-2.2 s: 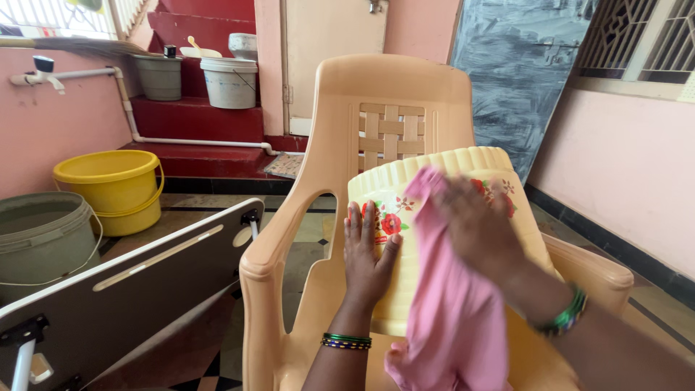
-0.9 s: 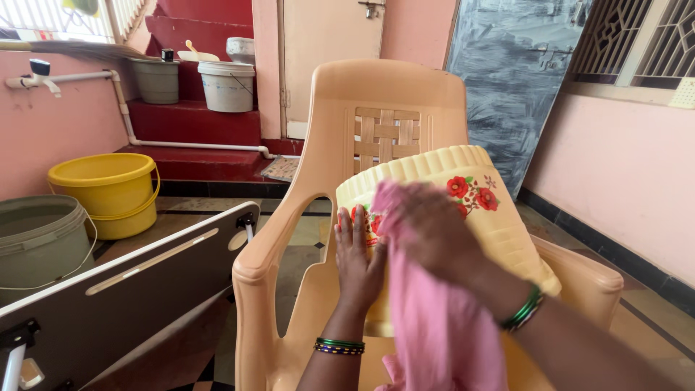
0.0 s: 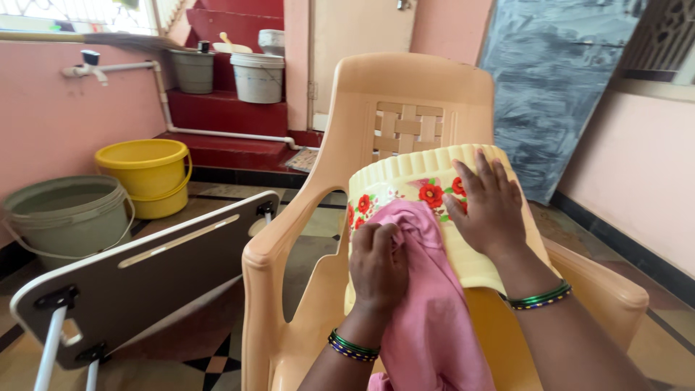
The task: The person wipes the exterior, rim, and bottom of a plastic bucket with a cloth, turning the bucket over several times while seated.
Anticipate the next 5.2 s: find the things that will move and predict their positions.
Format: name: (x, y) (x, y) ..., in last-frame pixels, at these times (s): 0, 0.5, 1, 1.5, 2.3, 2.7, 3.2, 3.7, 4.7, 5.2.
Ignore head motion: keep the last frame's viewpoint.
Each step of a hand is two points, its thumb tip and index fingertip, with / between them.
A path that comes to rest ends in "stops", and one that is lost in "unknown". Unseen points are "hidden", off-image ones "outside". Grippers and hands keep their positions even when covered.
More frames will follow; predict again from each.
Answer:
cream plastic bucket-like stool with red flowers: (443, 228) (456, 246) (456, 248) (445, 237) (446, 246) (435, 276) (445, 280) (444, 279) (441, 270) (436, 269)
pink cloth: (426, 299) (442, 300) (413, 314) (402, 321) (407, 341) (259, 232) (426, 269) (409, 285) (393, 260) (399, 261)
left hand: (397, 240)/(394, 229) (465, 284)/(451, 233) (414, 264)/(376, 224) (333, 232)/(350, 231) (339, 242)/(353, 238) (325, 155)/(343, 140) (462, 275)/(480, 234) (462, 257)/(478, 222) (412, 192)/(399, 165) (464, 211)/(455, 178)
right hand: (445, 199)/(459, 163) (461, 216)/(474, 176) (461, 219)/(474, 179) (474, 222)/(491, 183) (466, 205)/(489, 163) (462, 210)/(481, 179) (471, 195)/(480, 181) (470, 187)/(481, 177) (474, 178)/(467, 175) (492, 170)/(467, 172)

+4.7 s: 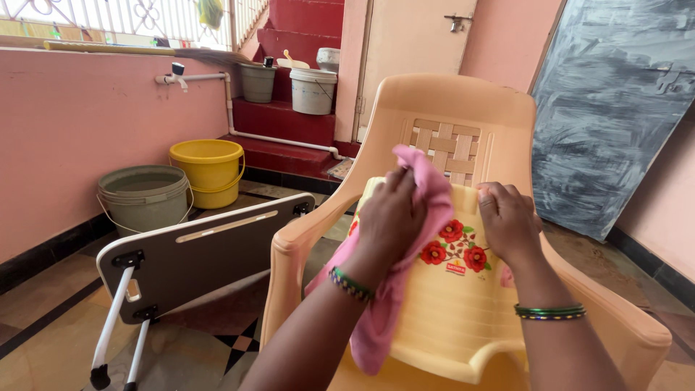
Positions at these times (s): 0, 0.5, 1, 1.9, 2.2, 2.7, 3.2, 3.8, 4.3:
cream plastic bucket-like stool with red flowers: (445, 274) (442, 274) (431, 267) (433, 264) (427, 259) (430, 261) (433, 278) (423, 297) (429, 298)
pink cloth: (396, 255) (401, 257) (407, 277) (391, 312) (388, 317) (374, 318) (346, 313) (355, 301) (410, 345)
left hand: (419, 197)/(411, 172) (465, 218)/(460, 188) (492, 295)/(495, 252) (435, 326)/(419, 267) (415, 311)/(427, 270) (395, 333)/(387, 269) (353, 256)/(341, 237) (379, 247)/(372, 227) (433, 344)/(433, 307)
right hand: (484, 192)/(480, 189) (502, 186)/(482, 187) (517, 180)/(479, 182) (480, 199)/(478, 199) (467, 206)/(478, 201) (457, 205)/(477, 194) (470, 229)/(481, 216) (470, 243)/(478, 224) (532, 239)/(510, 241)

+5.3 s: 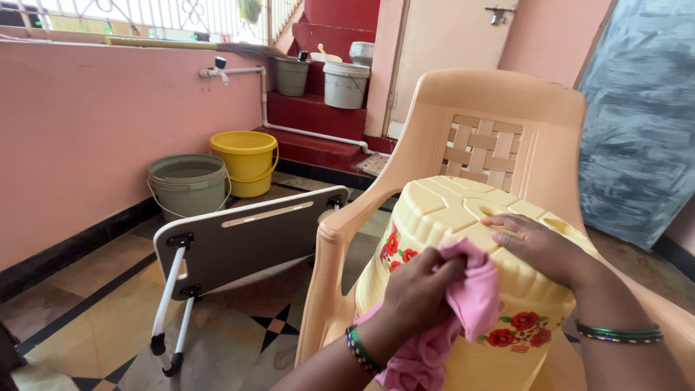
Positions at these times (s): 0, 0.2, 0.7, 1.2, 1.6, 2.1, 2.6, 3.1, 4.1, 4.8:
cream plastic bucket-like stool with red flowers: (478, 282) (482, 283) (488, 293) (481, 286) (496, 285) (491, 281) (495, 280) (494, 279) (484, 275) (483, 276)
pink cloth: (443, 320) (435, 295) (404, 328) (339, 244) (405, 263) (404, 304) (401, 299) (423, 289) (446, 338) (425, 335)
left hand: (458, 286)/(463, 260) (459, 253)/(452, 231) (405, 274)/(395, 259) (348, 198)/(322, 178) (420, 232)/(402, 208) (414, 274)/(412, 247) (436, 265)/(412, 229) (470, 249)/(445, 202) (495, 329)/(515, 297) (463, 322)/(461, 277)
right hand: (497, 236)/(485, 222) (496, 237)/(485, 224) (489, 277)/(488, 238) (509, 265)/(512, 223) (500, 270)/(505, 227) (495, 232)/(495, 228) (490, 234)/(485, 221) (493, 230)/(488, 218) (499, 229)/(488, 210) (500, 233)/(486, 214)

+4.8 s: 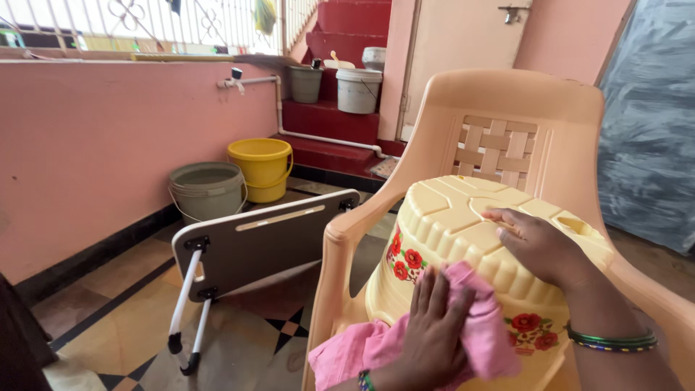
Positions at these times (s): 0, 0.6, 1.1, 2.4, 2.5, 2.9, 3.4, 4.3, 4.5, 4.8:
cream plastic bucket-like stool with red flowers: (483, 277) (498, 294) (487, 279) (492, 254) (485, 262) (480, 257) (499, 255) stops
pink cloth: (424, 337) (446, 299) (635, 318) (581, 275) (580, 290) (534, 292) (491, 287) (475, 280) (481, 263) (449, 276)
left hand: (463, 324)/(458, 278) (458, 243)/(446, 219) (498, 198)/(489, 185) (441, 291)/(398, 228) (447, 277)/(401, 222) (449, 224)/(432, 188) (440, 228)/(433, 197) (418, 219)/(417, 197) (420, 221)/(417, 198) (413, 219)/(415, 201)
right hand: (499, 234)/(486, 215) (515, 228)/(507, 210) (665, 228)/(677, 229) (540, 218)/(557, 178) (545, 222)/(553, 192) (542, 234)/(540, 219) (461, 278)/(469, 250) (469, 264)/(465, 235) (477, 226)/(475, 195) (433, 250)/(430, 224)

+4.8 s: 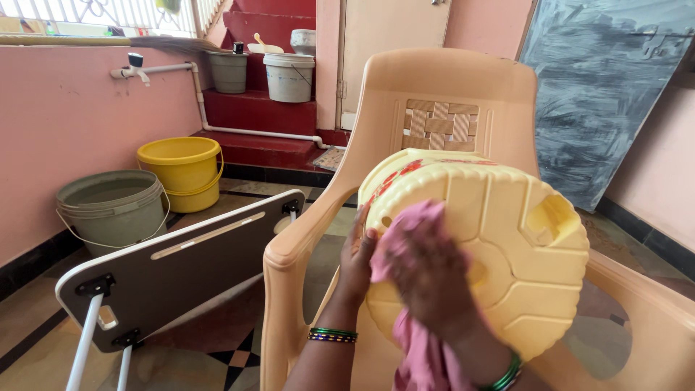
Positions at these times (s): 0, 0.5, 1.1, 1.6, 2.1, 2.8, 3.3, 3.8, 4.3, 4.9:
cream plastic bucket-like stool with red flowers: (474, 258) (470, 244) (470, 240) (471, 238) (470, 238) (470, 234) (473, 235) (470, 232) (474, 233) (464, 235)
pink cloth: (421, 299) (485, 306) (488, 310) (451, 315) (474, 307) (488, 310) (469, 314) (469, 317) (436, 321) (413, 306)
left hand: (371, 230)/(370, 205) (386, 241)/(364, 206) (380, 233)/(368, 210) (404, 248)/(399, 212) (408, 246)/(403, 215) (402, 240)/(367, 213) (401, 240)/(373, 213) (399, 237)/(370, 214) (384, 236)/(372, 212) (363, 237)/(370, 216)
right hand: (399, 267)/(394, 238) (490, 241)/(492, 208) (499, 247)/(496, 215) (438, 263)/(428, 235) (469, 248)/(466, 220) (490, 245)/(490, 217) (470, 261)/(462, 234) (468, 264)/(465, 237) (419, 292)/(402, 270) (388, 251)/(371, 229)

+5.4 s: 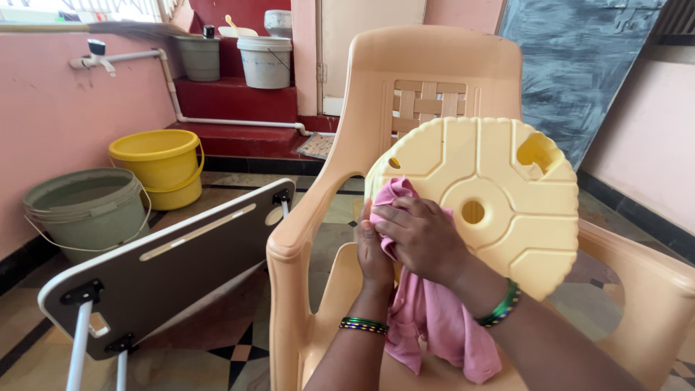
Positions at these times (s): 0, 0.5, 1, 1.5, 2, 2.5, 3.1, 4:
pink cloth: (429, 288) (441, 284) (460, 292) (457, 315) (496, 288) (504, 288) (533, 291) (499, 295)
left hand: (364, 222)/(373, 200) (388, 223)/(379, 198) (387, 220)/(380, 200) (393, 222)/(382, 200) (468, 257)/(476, 227) (466, 258)/(476, 226) (465, 258)/(474, 225) (463, 253)/(474, 218)
right hand: (391, 240)/(375, 218) (409, 252)/(398, 229) (445, 267)/(428, 247) (461, 314)/(438, 297) (505, 272)/(484, 252) (505, 264)/(485, 240) (565, 258)/(545, 229) (476, 271)/(468, 242)

